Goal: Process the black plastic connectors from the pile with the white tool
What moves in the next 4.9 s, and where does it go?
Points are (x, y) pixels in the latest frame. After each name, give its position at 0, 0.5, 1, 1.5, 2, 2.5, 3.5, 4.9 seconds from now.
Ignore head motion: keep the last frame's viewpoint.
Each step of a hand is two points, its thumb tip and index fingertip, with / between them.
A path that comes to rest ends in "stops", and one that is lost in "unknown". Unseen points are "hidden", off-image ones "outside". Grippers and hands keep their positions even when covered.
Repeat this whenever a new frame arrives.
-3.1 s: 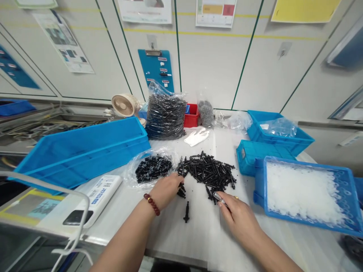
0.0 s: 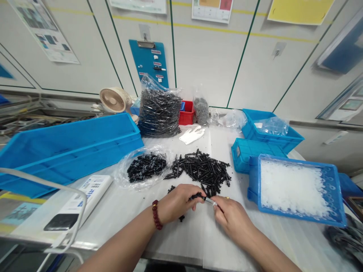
silver-white tweezer tool: (210, 201) (215, 205) (216, 193) (215, 196) (213, 196) (213, 197) (215, 204) (216, 202)
handful of black plastic connectors: (197, 196) (200, 201) (168, 167) (180, 175) (190, 183) (191, 186) (200, 200) (199, 196)
left hand: (204, 198)/(205, 200) (207, 203)/(209, 203) (183, 166)/(178, 170) (180, 175)/(180, 176) (196, 186)/(198, 187) (200, 189)/(201, 190) (209, 203)/(214, 198) (205, 200)/(210, 200)
right hand: (216, 206)/(210, 209) (212, 205)/(219, 214) (218, 198)/(213, 193) (218, 200)/(210, 191) (219, 201)/(211, 197) (219, 203)/(213, 203) (212, 204)/(218, 212) (214, 203)/(222, 215)

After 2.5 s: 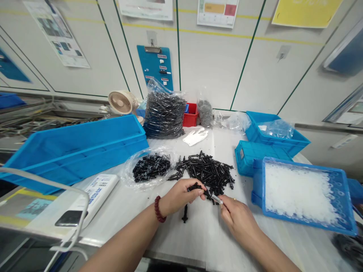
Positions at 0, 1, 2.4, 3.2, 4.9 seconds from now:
silver-white tweezer tool: (217, 199) (219, 206) (220, 205) (226, 199) hidden
handful of black plastic connectors: (195, 187) (204, 202) (203, 198) (198, 190) hidden
left hand: (204, 190)/(205, 192) (213, 204)/(217, 200) (209, 202)/(214, 202) (207, 192)/(210, 191) unknown
right hand: (223, 205)/(216, 205) (216, 206)/(222, 215) (217, 206)/(226, 217) (222, 200)/(227, 208) unknown

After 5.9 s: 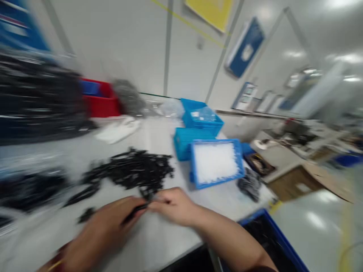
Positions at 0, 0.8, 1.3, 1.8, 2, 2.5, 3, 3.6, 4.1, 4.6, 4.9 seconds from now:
silver-white tweezer tool: (159, 202) (154, 195) (160, 190) (154, 186) (156, 184) (189, 180) (268, 183) (252, 169) (251, 170) (248, 160) (250, 153)
handful of black plastic connectors: hidden (132, 207) (102, 197) outside hidden hidden hidden hidden hidden hidden hidden
right hand: (147, 208)/(162, 213) (148, 201)/(161, 204) (146, 201)/(151, 195) (151, 196)/(153, 194) (154, 192)/(153, 195) (188, 186)/(181, 183) (281, 188)/(277, 186) (265, 174)/(261, 173) (258, 172)/(254, 170) (260, 162)/(253, 163) (258, 159)/(253, 156)

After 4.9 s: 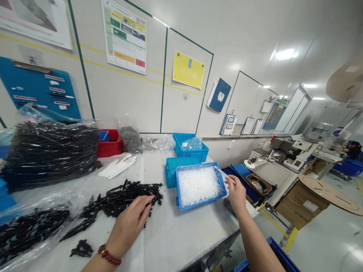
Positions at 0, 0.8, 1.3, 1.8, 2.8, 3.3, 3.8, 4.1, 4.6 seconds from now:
silver-white tweezer tool: (223, 174) (220, 176) (217, 178) (215, 178) (188, 214) (178, 222) (205, 188) (206, 182) (204, 184)
left hand: (150, 206)/(155, 197) (151, 206)/(156, 198) (151, 208)/(157, 199) (151, 207)/(157, 197) (175, 218)/(168, 221) (180, 228)/(177, 231) (148, 207)/(152, 195) (149, 209)/(154, 198) (150, 210)/(155, 198)
right hand: (229, 178)/(227, 176) (225, 176)/(224, 177) (227, 179)/(224, 181) (223, 185)/(222, 182) (200, 207)/(196, 211) (177, 227)/(171, 208) (218, 193)/(214, 192) (217, 186)/(215, 186) (216, 187)/(214, 186)

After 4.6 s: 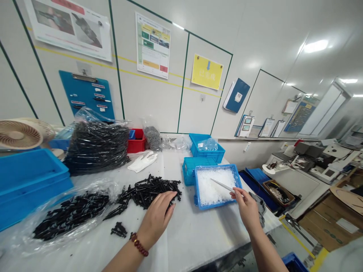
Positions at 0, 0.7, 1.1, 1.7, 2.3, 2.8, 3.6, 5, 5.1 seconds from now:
silver-white tweezer tool: (223, 185) (222, 186) (217, 187) (223, 185) (216, 181) (221, 183) (225, 181) (188, 216) (188, 215)
left hand: (173, 204)/(177, 194) (173, 204)/(177, 194) (173, 204)/(178, 194) (173, 205)/(178, 195) (173, 205)/(178, 195) (173, 205)/(179, 197) (174, 204)/(179, 198) (187, 222)/(185, 223) (187, 221)/(185, 220)
right hand: (236, 189)/(232, 189) (235, 189)/(231, 190) (229, 188)/(225, 189) (236, 188)/(232, 189) (227, 184)/(223, 184) (233, 187)/(229, 186) (236, 190)/(233, 186) (185, 218)/(181, 208) (185, 217)/(181, 206)

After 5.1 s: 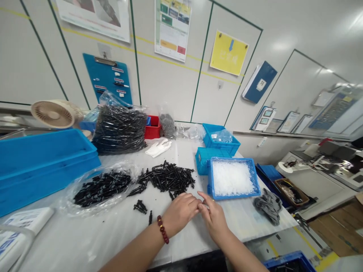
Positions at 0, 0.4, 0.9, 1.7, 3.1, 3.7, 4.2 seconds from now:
silver-white tweezer tool: (204, 202) (239, 178) (235, 179) (241, 177) (234, 172) (239, 176) (212, 205)
left hand: (203, 209)/(201, 207) (197, 198)/(199, 184) (197, 198)/(199, 185) (197, 198)/(200, 186) (197, 199)/(199, 187) (196, 197)/(198, 188) (194, 203)/(196, 201)
right hand: (201, 204)/(197, 193) (255, 184)/(248, 186) (250, 182)/(243, 185) (255, 180)/(247, 181) (249, 173)/(240, 175) (250, 182)/(246, 181) (227, 201)/(223, 205)

